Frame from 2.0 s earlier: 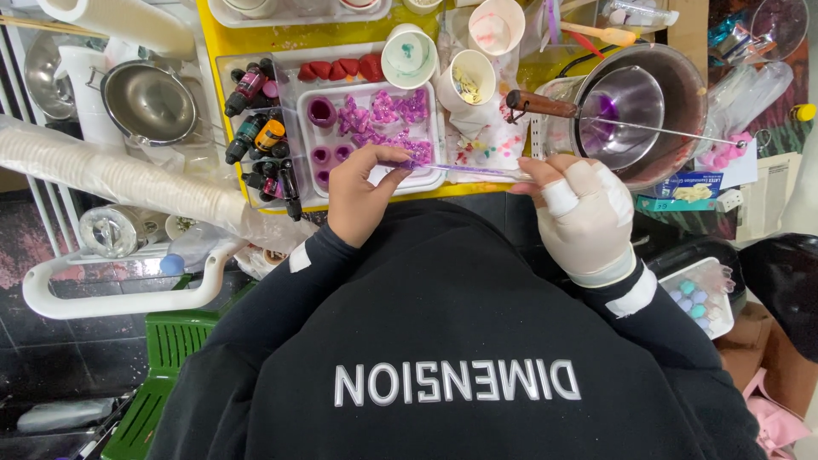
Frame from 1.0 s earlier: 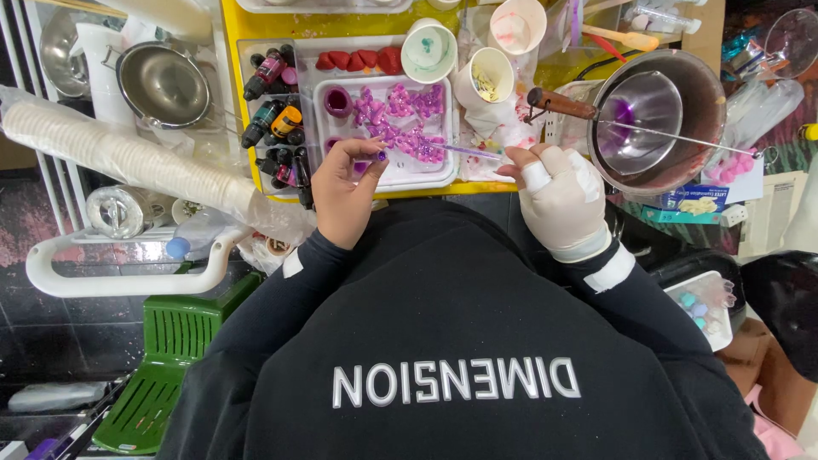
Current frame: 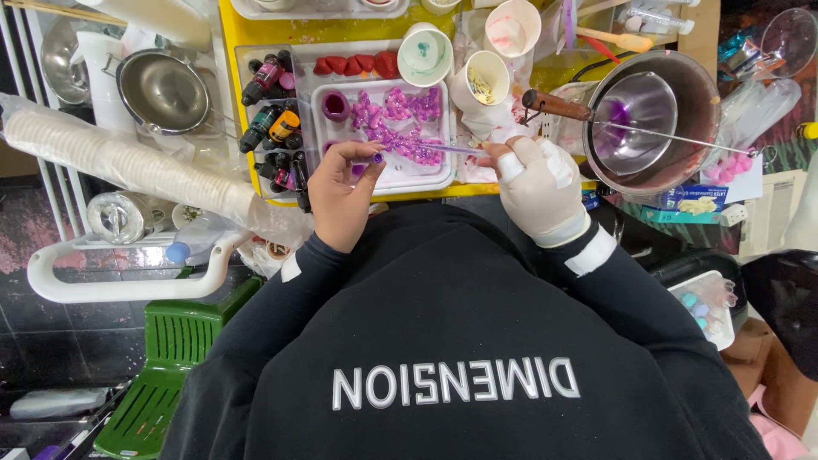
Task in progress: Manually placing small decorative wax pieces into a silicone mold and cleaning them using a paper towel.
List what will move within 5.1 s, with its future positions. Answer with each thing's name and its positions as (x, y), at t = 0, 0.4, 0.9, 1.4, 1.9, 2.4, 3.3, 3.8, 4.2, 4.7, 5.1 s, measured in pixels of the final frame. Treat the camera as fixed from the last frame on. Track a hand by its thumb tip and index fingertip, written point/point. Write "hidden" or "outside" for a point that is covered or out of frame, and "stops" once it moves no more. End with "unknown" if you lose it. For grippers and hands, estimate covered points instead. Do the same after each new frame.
clear plastic pipette with purple residue: (468, 151) (483, 155) (486, 162) (482, 168) (494, 167) (479, 165) (497, 171) (502, 180) (499, 185) (494, 183) (489, 181)
small purple wax piece: (377, 157) (376, 155) (379, 156) (382, 156) (386, 157) (387, 158) (394, 158) (401, 158) (412, 164) (414, 166) (417, 169)
left hand: (381, 165)/(372, 151) (380, 163)/(370, 151) (383, 164)/(374, 150) (386, 163)/(377, 149) (389, 164)/(380, 151) (389, 165)/(382, 152) (395, 164)/(388, 152) (400, 164)/(397, 150) (411, 171)/(408, 155) stops
right hand: (492, 159)/(491, 146) (508, 166)/(512, 157) (508, 174)/(516, 165) (501, 178)/(509, 171) (511, 183)/(521, 171) (498, 181)/(502, 167) (542, 172)/(547, 181) (547, 194)/(547, 200) (541, 196)/(556, 190) (540, 189)/(557, 193) (529, 191)/(546, 191)

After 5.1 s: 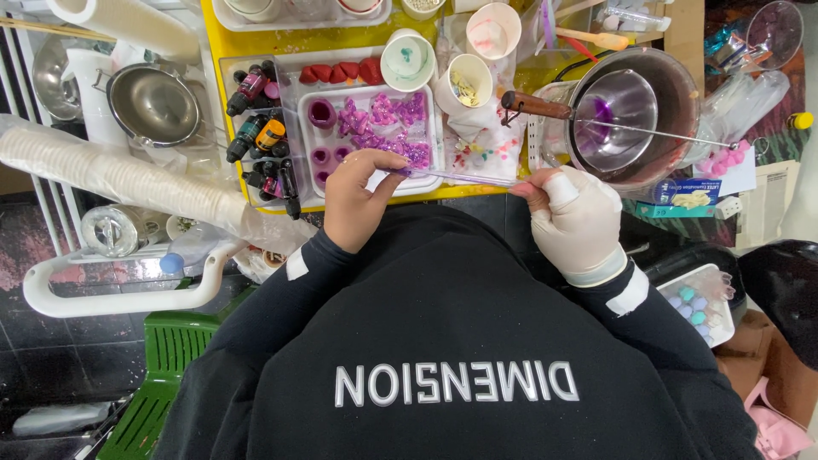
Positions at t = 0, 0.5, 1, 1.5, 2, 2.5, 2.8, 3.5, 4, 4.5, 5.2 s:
clear plastic pipette with purple residue: (476, 179) (464, 180) (464, 179) (473, 178) (490, 168) (485, 143) (471, 136) (462, 127) (472, 128) (446, 124) (433, 124)
small purple wax piece: (405, 170) (408, 172) (409, 173) (405, 169) (376, 150) (352, 152) (352, 153) (356, 154) (356, 156) (356, 159) (359, 163)
left hand: (400, 175)/(400, 161) (401, 177)/(405, 163) (401, 178)/(404, 164) (403, 175)/(403, 161) (377, 159)/(371, 147) (356, 158)/(346, 145) (356, 159)/(347, 148) (359, 161)/(350, 150) (358, 163)/(350, 150) (359, 167)/(349, 154) (362, 171)/(353, 159)
right hand: (515, 187)/(532, 186) (494, 187)/(513, 188) (492, 192)/(509, 178) (503, 190)/(517, 171) (516, 181)/(532, 168) (499, 159)/(518, 150) (478, 145)/(494, 140) (470, 137)/(485, 128) (480, 140)/(496, 132) (461, 139)/(465, 121) (462, 135)/(454, 121)

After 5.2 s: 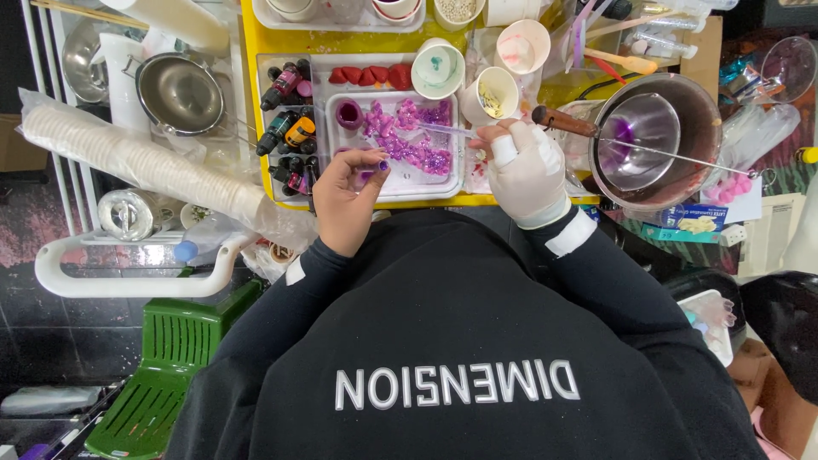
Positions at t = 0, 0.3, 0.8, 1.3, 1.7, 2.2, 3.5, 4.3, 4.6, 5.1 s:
clear plastic pipette with purple residue: (463, 132) (463, 133) (504, 172) (506, 190) (492, 186) (491, 186) (481, 184) (469, 149) stops
small purple wax piece: (383, 165) (385, 166) (402, 160) (416, 160) (419, 166) (418, 167) (423, 171) (383, 179) stops
left hand: (385, 172)/(378, 161) (387, 174)/(379, 160) (401, 168)/(396, 154) (412, 167)/(410, 152) (414, 172)/(416, 158) (411, 173)/(416, 159) (414, 173)/(420, 161) (385, 187)/(378, 174) stops
right hand: (489, 145)/(484, 130) (487, 147)/(482, 133) (534, 195)/(547, 187) (547, 207)/(551, 199) (537, 202)/(541, 202) (533, 201)/(541, 202) (516, 201)/(529, 188) (486, 161)/(500, 163) stops

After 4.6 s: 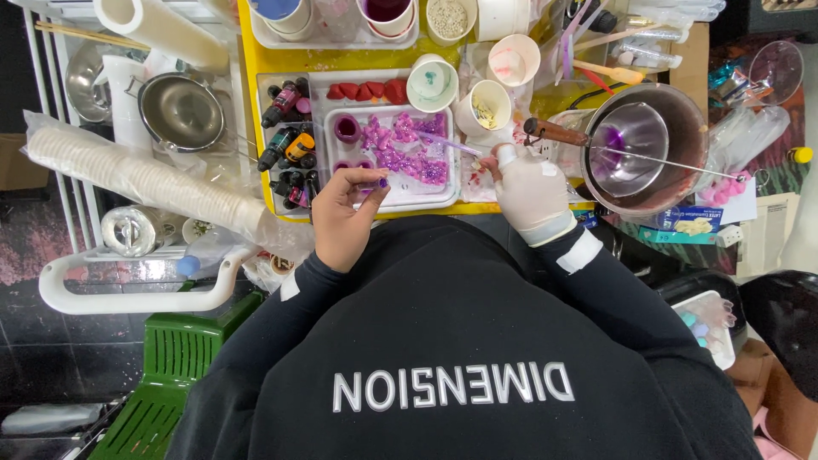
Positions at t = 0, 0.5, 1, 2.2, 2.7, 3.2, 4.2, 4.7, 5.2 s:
clear plastic pipette with purple residue: (465, 148) (464, 149) (461, 161) (467, 168) (465, 169) (441, 156) (505, 191) (496, 189) (483, 190)
small purple wax piece: (383, 183) (388, 181) (386, 180) (387, 176) (383, 178) (372, 180) (421, 178) (422, 180) (430, 185)
left hand: (384, 189)/(378, 177) (388, 190)/(383, 176) (388, 189)/(382, 175) (389, 186)/(383, 172) (384, 186)/(378, 172) (374, 189)/(367, 176) (419, 185)/(418, 170) (417, 186)/(418, 173) (421, 191)/(428, 176)
right hand: (485, 160)/(501, 160) (484, 163)/(501, 166) (476, 171)/(495, 174) (481, 178)/(497, 177) (480, 180)/(492, 180) (461, 161)/(474, 160) (572, 199)/(572, 196) (557, 194)/(558, 190) (542, 193)/(534, 184)

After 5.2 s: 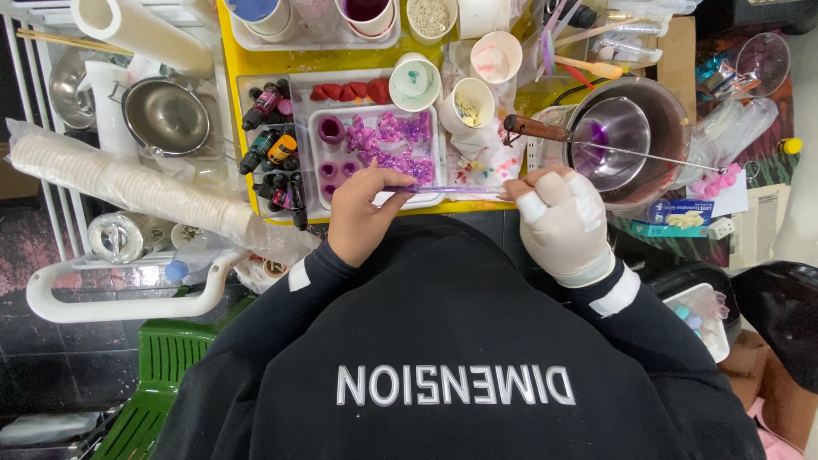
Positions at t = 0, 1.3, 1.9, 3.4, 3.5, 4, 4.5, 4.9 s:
clear plastic pipette with purple residue: (463, 190) (447, 164) (417, 137) (412, 130) (412, 130) (415, 140) (420, 146) (424, 151)
small purple wax piece: (412, 188) (354, 177) (348, 185) (356, 184) stops
left hand: (403, 194)/(410, 179) (358, 189)/(348, 175) (353, 196)/(343, 181) (358, 195)/(349, 180) stops
right hand: (520, 193)/(511, 184) (475, 173)/(480, 156) (445, 141)/(447, 130) (439, 136)/(440, 128) (437, 134)/(437, 123) (436, 145)/(438, 135) (447, 151)/(446, 145) (450, 158)/(446, 148)

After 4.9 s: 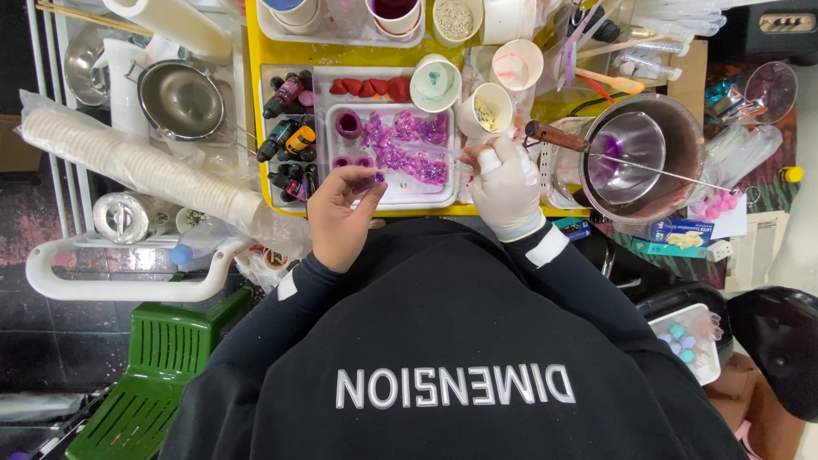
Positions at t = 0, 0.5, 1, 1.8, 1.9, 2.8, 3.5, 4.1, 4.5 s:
clear plastic pipette with purple residue: (447, 151) (464, 153) (519, 198) (503, 202) (498, 199) (513, 190) (462, 158) (433, 155) (438, 151)
small purple wax piece: (378, 176) (379, 176) (424, 179) (439, 187) (440, 189) (420, 173) (359, 160) (363, 164) (363, 166)
left hand: (381, 188)/(373, 174) (383, 188)/(374, 173) (420, 186)/(420, 171) (431, 191)/(437, 177) (431, 193)/(437, 179) (418, 181)/(418, 169) (364, 169)/(354, 157) (369, 172)/(358, 159) (368, 175)/(359, 162)
right hand: (473, 160)/(471, 150) (485, 161)/(489, 154) (575, 207)/(582, 207) (546, 209)/(556, 209) (543, 206)/(548, 204) (555, 201)/(558, 187) (496, 168)/(491, 155) (462, 156)/(460, 143) (467, 160)/(464, 142)

